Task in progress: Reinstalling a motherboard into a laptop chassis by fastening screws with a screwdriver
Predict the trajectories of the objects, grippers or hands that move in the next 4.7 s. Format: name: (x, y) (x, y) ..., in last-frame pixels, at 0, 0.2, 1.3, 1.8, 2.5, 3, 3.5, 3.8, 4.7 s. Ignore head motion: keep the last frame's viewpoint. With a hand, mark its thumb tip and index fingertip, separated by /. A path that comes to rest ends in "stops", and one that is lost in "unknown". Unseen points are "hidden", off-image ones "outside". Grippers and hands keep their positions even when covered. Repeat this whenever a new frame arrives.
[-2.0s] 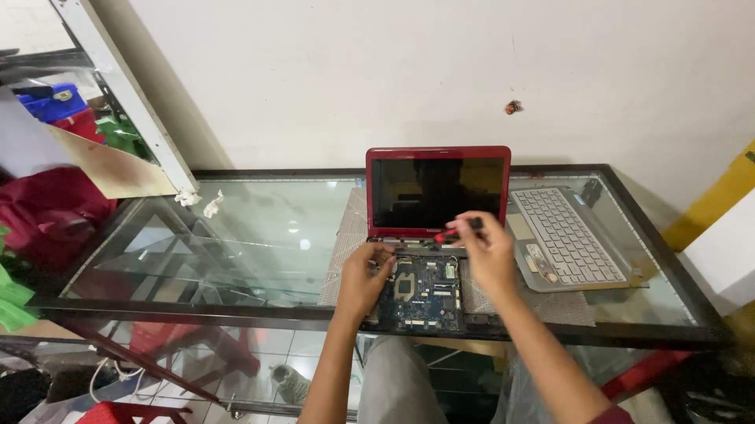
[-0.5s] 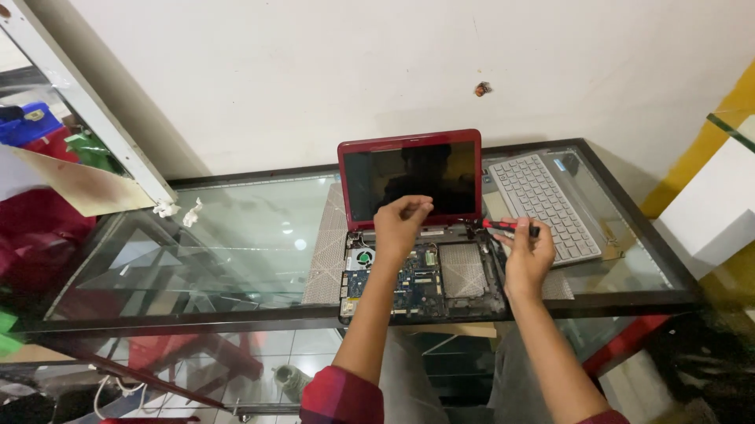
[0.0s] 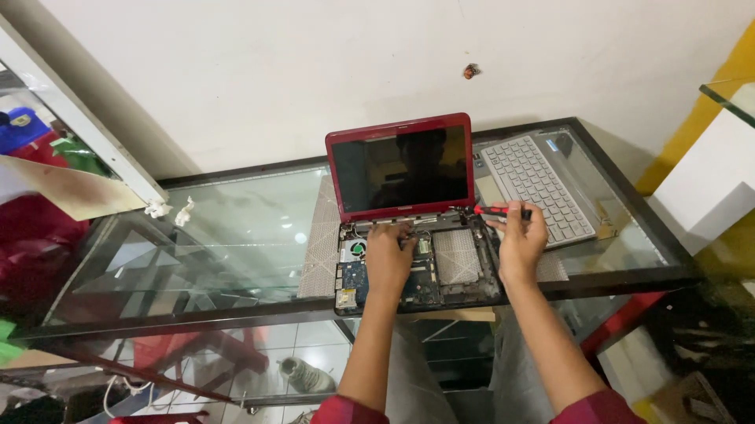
red and black screwdriver: (500, 211) (499, 211) (474, 223) (483, 225) (489, 225) (491, 225) (493, 224) (491, 223) (487, 226)
left hand: (414, 240)/(408, 231) (411, 236)/(411, 230) (444, 216)/(442, 208) (447, 224)/(446, 218) (449, 225)/(442, 213) stops
right hand: (518, 205)/(514, 204) (518, 205)/(515, 203) (473, 236)/(474, 208) (443, 224)/(446, 216) (446, 224)/(453, 219) (444, 226)/(451, 220) (447, 223)/(451, 217) (447, 224)/(448, 217) (450, 226)/(453, 222)

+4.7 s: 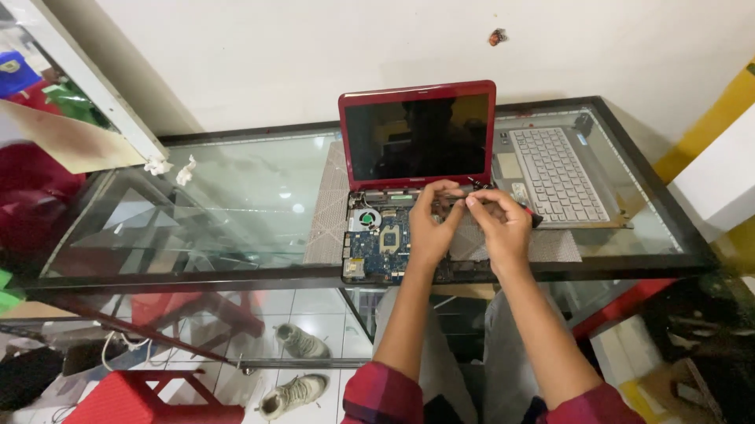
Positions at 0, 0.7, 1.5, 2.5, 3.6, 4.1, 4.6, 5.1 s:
right hand: (468, 200)/(472, 196) (470, 201)/(470, 196) (471, 198)/(470, 195) (473, 200)/(470, 197) (470, 204)/(469, 197) (474, 198)/(470, 194) (464, 204)/(468, 194) (483, 193)/(479, 187)

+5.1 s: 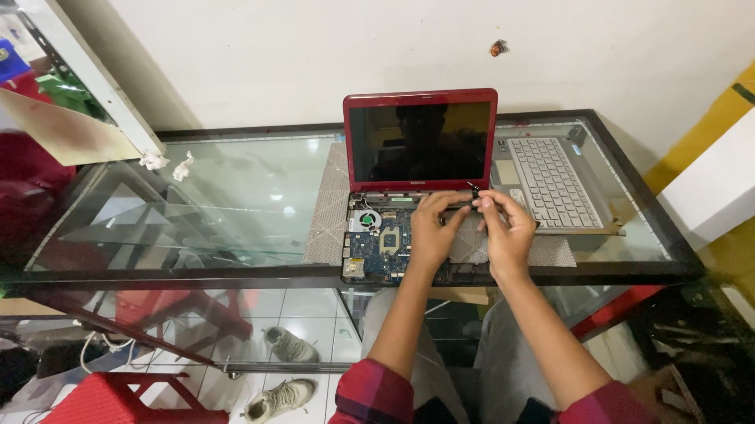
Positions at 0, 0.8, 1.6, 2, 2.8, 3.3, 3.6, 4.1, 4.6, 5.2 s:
red and black screwdriver: (495, 206) (512, 208) (508, 207) (509, 208) (509, 212) (499, 204) (513, 205) (401, 225) (361, 245) (360, 247)
left hand: (470, 205)/(471, 194) (461, 200)/(459, 197) (460, 202)/(459, 194) (457, 201)/(449, 206) (452, 201)/(452, 197) (444, 207)/(447, 202) (452, 215)/(458, 203) (431, 241)/(421, 235) (400, 270)/(391, 257) (412, 321)/(403, 309)
right hand: (484, 198)/(480, 192) (468, 208)/(469, 201) (464, 211)/(465, 203) (476, 207)/(474, 202) (465, 213)/(466, 206) (507, 214)/(506, 201) (512, 213)/(524, 194) (404, 227)/(400, 214) (360, 250)/(357, 240) (360, 251)/(355, 236)

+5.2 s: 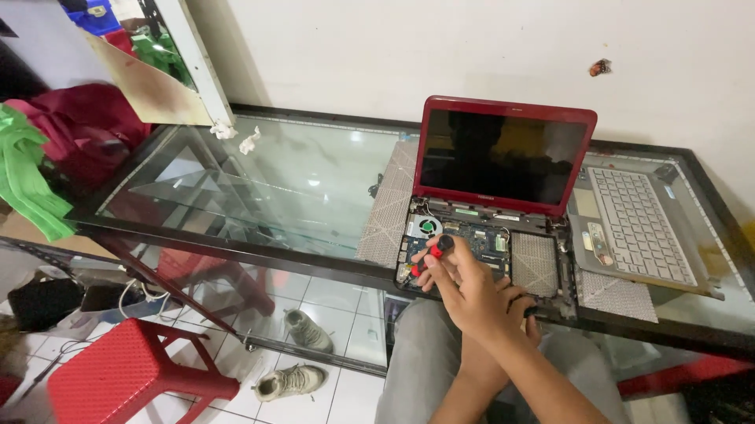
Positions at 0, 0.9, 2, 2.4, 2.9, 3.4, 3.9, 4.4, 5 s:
red and black screwdriver: (429, 258) (409, 254) (424, 257) (421, 262) (424, 263) (424, 260) (425, 262) (433, 258) (448, 255)
right hand: (429, 262)/(425, 246) (415, 252)/(404, 214) (429, 254)/(421, 233) (428, 255)/(420, 249) (424, 264)/(421, 252) (427, 264)/(422, 255) (422, 265)/(431, 248) (439, 257)/(434, 236) (461, 248)/(460, 228)

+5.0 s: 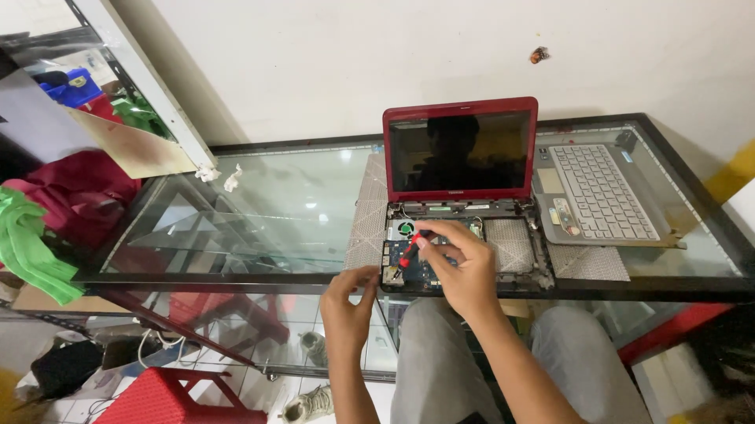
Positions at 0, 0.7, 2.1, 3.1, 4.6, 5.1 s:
red and black screwdriver: (409, 251) (456, 244) (575, 243) (562, 246) (584, 237) (565, 226)
left hand: (376, 280)/(379, 271) (385, 292)/(388, 290) (480, 290)/(477, 274) (482, 278)/(495, 264) (503, 275)/(506, 254) (473, 286)/(482, 258)
right hand: (420, 242)/(416, 225) (470, 233)/(472, 214) (588, 229)/(591, 201) (564, 237)/(554, 214) (600, 228)/(593, 205) (605, 228)/(618, 213)

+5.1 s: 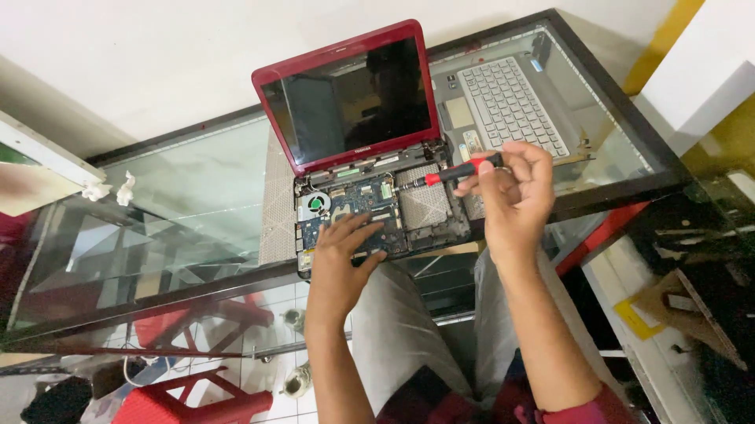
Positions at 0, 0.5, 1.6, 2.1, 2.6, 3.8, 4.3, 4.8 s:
red and black screwdriver: (451, 173) (430, 181) (432, 185) (427, 171) (411, 169) (321, 160) (305, 160) (283, 151)
left hand: (382, 254)/(384, 224) (375, 262)/(381, 229) (358, 253)/(358, 244) (352, 247)/(352, 240) (350, 243)/(350, 237) (343, 241)/(344, 236) (342, 242)/(342, 236) (296, 166)/(289, 142)
right hand: (489, 167)/(500, 147) (453, 193)/(438, 187) (446, 191)/(450, 175) (448, 164)/(447, 163) (429, 163)/(426, 159) (325, 161)/(321, 157) (301, 165)/(301, 159) (283, 156)/(283, 147)

